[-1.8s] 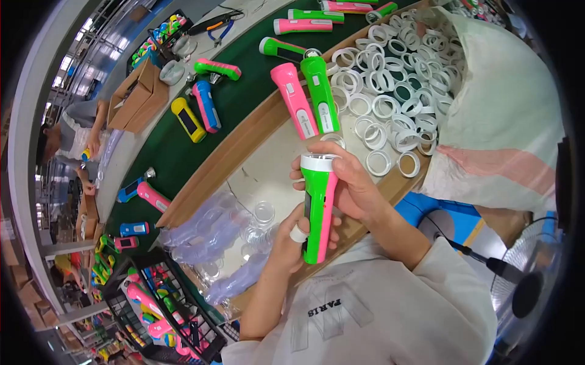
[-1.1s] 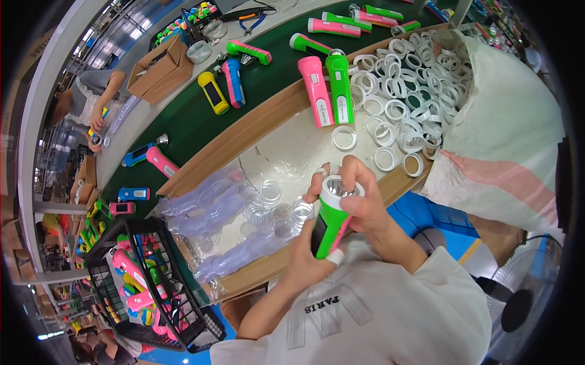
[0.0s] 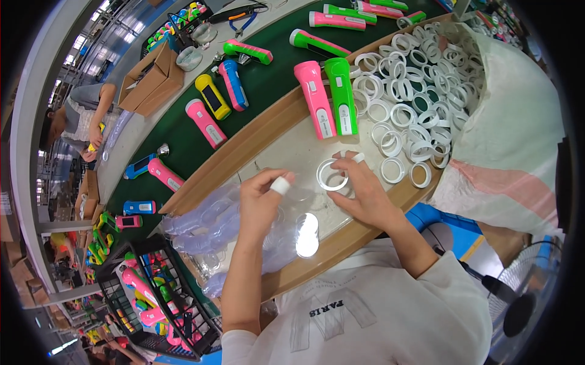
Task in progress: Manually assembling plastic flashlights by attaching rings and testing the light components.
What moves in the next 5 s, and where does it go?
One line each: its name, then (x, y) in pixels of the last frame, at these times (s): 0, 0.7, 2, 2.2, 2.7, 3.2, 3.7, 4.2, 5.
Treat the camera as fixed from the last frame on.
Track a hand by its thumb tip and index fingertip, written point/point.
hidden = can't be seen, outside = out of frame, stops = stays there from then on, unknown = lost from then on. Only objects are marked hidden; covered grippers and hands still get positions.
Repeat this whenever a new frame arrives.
pink and yellow flashlight: (315, 99) (289, 146) (296, 302) (305, 236) (306, 239) (318, 240) (326, 216) (313, 228) (301, 266)
white plastic ring: (332, 174) (345, 167) (347, 278) (344, 255) (336, 207) (334, 199) (332, 192) (331, 186) (314, 201)
left hand: (290, 179)/(292, 175) (285, 173)/(277, 141) (290, 295)/(295, 258) (291, 256)/(296, 229) (293, 262)/(300, 229) (309, 248)/(311, 214) (301, 241)/(318, 213) (305, 239)/(301, 210) (289, 276)/(304, 237)
right hand: (335, 194)/(335, 170) (343, 190)/(352, 145) (318, 277)/(303, 250) (314, 194)/(301, 199) (326, 207)/(312, 203) (343, 193)/(324, 196) (335, 178)/(325, 190) (324, 180)/(313, 184) (331, 212)/(301, 197)

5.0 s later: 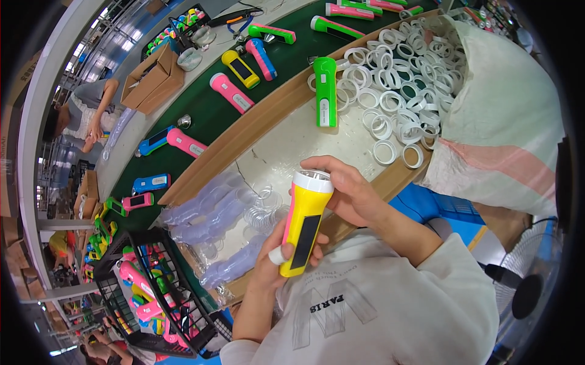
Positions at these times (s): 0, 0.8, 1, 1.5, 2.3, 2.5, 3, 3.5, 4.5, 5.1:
pink and yellow flashlight: (304, 224) (313, 205) (317, 203) (318, 197) (230, 100) (251, 81) stops
green and yellow flashlight: (326, 92) (326, 92) (326, 92) (326, 92) (326, 92) (326, 92) (326, 87) (279, 137) (284, 242) (258, 228)
white plastic ring: (314, 180) (322, 173) (323, 171) (331, 173) (245, 88) (228, 73) stops
white plastic ring: (384, 152) (384, 152) (384, 152) (384, 152) (374, 153) (349, 156) (351, 153) (350, 154) (321, 176) (321, 187)
left hand: (292, 245)/(305, 211) (333, 228)/(315, 208) (335, 230)/(329, 221) (340, 235)/(328, 221) (268, 190)/(257, 173) (274, 194)/(263, 179) (335, 123)/(318, 100) (273, 174)/(261, 133) (261, 279)/(262, 235) (232, 252)/(247, 219)
right hand: (330, 172)/(302, 166) (317, 178)/(323, 169) (320, 171)/(323, 165) (331, 176)/(336, 173) (369, 170)/(372, 160) (347, 177)/(348, 159) (346, 175)/(352, 132) (345, 176)/(350, 133) (325, 200)/(318, 153) (325, 208)/(315, 173)

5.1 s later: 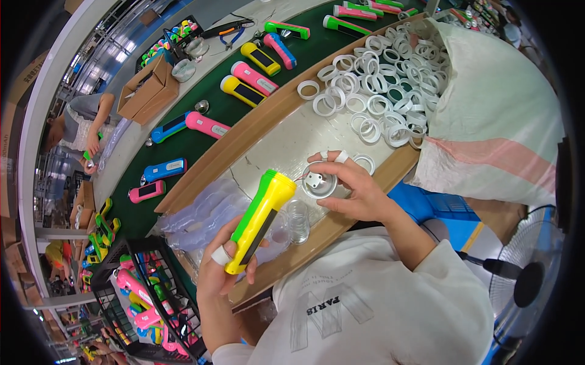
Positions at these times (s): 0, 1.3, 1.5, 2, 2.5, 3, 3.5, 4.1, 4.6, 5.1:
green and yellow flashlight: (260, 221) (332, 184) (345, 171) (362, 160) (353, 168) (338, 126) outside outside outside outside
white plastic ring: (319, 181) (358, 162) (366, 133) (374, 118) (373, 137) (339, 86) outside hidden hidden hidden
left hand: (234, 245)/(248, 216) (313, 223)/(326, 196) (337, 199)/(335, 164) (367, 194)/(360, 178) (356, 200)/(350, 178) (315, 132)/(347, 143) (317, 136)/(312, 132) (322, 164)/(318, 159) stops
right hand: (323, 203)/(312, 168) (350, 146)/(334, 156) (372, 125)/(352, 135) (385, 109)/(368, 105) (365, 129)/(373, 133) (352, 147)/(340, 133) (358, 9)/(366, 5) (399, 4)/outside (384, 3)/outside (390, 2)/outside

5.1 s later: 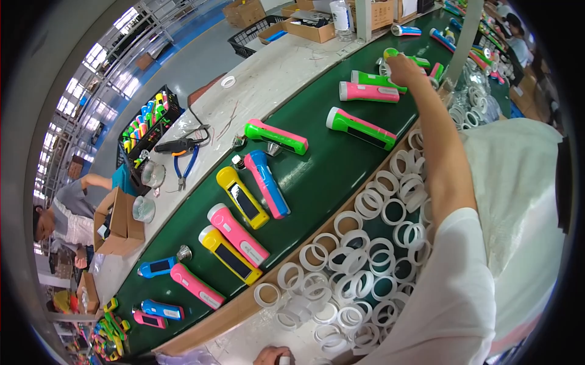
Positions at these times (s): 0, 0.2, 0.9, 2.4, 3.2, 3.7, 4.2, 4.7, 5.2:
green and yellow flashlight: (393, 58) (415, 80) (397, 56) (370, 80) (368, 106) stops
yellow and green flashlight: (242, 197) (242, 197) (242, 197) (242, 197) (242, 197) (257, 184) (247, 178) (211, 337) (226, 362)
blue and pink flashlight: (267, 184) (267, 184) (267, 184) (267, 184) (267, 184) (267, 184) (265, 177) (227, 354) outside
pink and green flashlight: (276, 137) (276, 137) (276, 137) (276, 137) (276, 137) (265, 133) (275, 151) (242, 351) outside
green and pink flashlight: (416, 62) (416, 62) hidden (318, 99) (287, 121) (283, 126) (295, 163) (251, 349) (259, 363)
white plastic ring: hidden (389, 78) hidden hidden hidden (339, 107) stops
left hand: (286, 353)/(286, 348) (281, 352)/(280, 346) (283, 354)/(279, 347) (283, 353)/(277, 345) (279, 337)/(278, 331) (261, 203)/(254, 191) (270, 187)/(241, 166) (249, 355)/(211, 338) outside
right hand: (396, 70)/(392, 64) (432, 77)/(421, 68) (400, 58)/(404, 54) (395, 90)/(384, 75) (313, 105)/(294, 95) (264, 133)/(278, 121) (271, 175)/(264, 141) (235, 354)/(230, 328) (282, 330)/(280, 316)

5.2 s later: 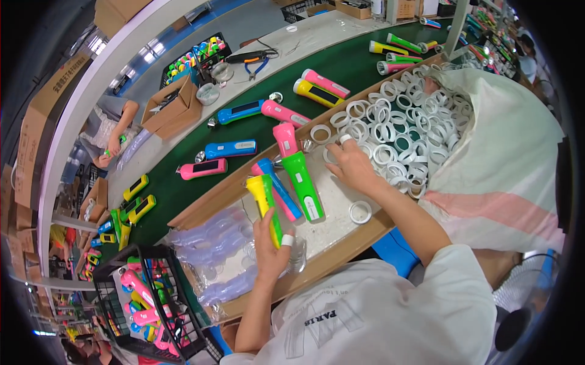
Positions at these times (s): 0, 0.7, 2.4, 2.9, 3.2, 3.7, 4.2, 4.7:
yellow and green flashlight: (267, 210) (333, 230) stops
pink and green flashlight: (285, 114) (285, 114) (276, 172) (269, 196) (273, 219) (296, 262) (308, 213) (313, 226)
white plastic ring: (333, 155) (311, 172) (323, 161) (308, 184) (315, 202) (342, 255) (328, 191) (329, 192)
left hand: (291, 233)/(274, 209) (296, 255)/(295, 241) (246, 211)/(270, 197) (244, 227)/(264, 200) (255, 244)/(266, 214) (283, 282)/(286, 251) (296, 244)/(298, 218) (290, 228)/(312, 225)
right hand: (328, 172)/(329, 156) (313, 191)/(311, 174) (319, 177)/(334, 137) (311, 201)/(312, 173) (319, 220)/(308, 181) (324, 275)/(311, 242) (325, 180)/(310, 190) (334, 175)/(316, 172)

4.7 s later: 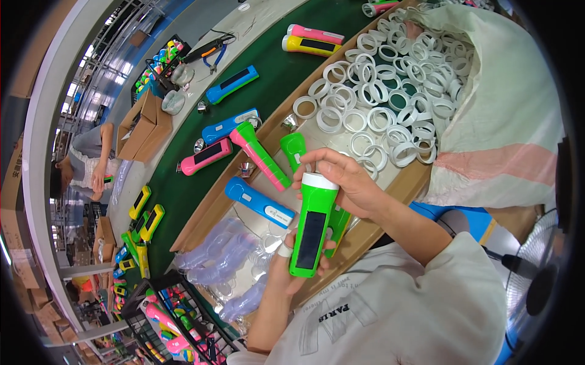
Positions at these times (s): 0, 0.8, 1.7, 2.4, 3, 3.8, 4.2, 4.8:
pink and green flashlight: (312, 225) (285, 59) stops
blue and green flashlight: (232, 84) (232, 84) (232, 84) (231, 63) (244, 107) (212, 252) (218, 295) (267, 315)
white plastic ring: (321, 181) (275, 41) stops
white plastic ring: hidden (342, 92) (289, 156) (300, 132) (299, 141) (285, 198) (285, 220) (324, 229)
left hand: (285, 235)/(312, 221) (283, 244)/(277, 227) (262, 144)/(257, 138) (227, 82)/(224, 84) (268, 149)/(253, 132) (273, 241)/(248, 214) (279, 268)/(235, 250) (317, 273)/(268, 258)
right hand: (319, 165)/(298, 164) (330, 127)/(330, 113) (298, 130)/(290, 151) (309, 107)/(300, 131) (307, 115)/(282, 134) (290, 165)/(271, 184) (291, 190)/(272, 210) (313, 230)/(293, 220)

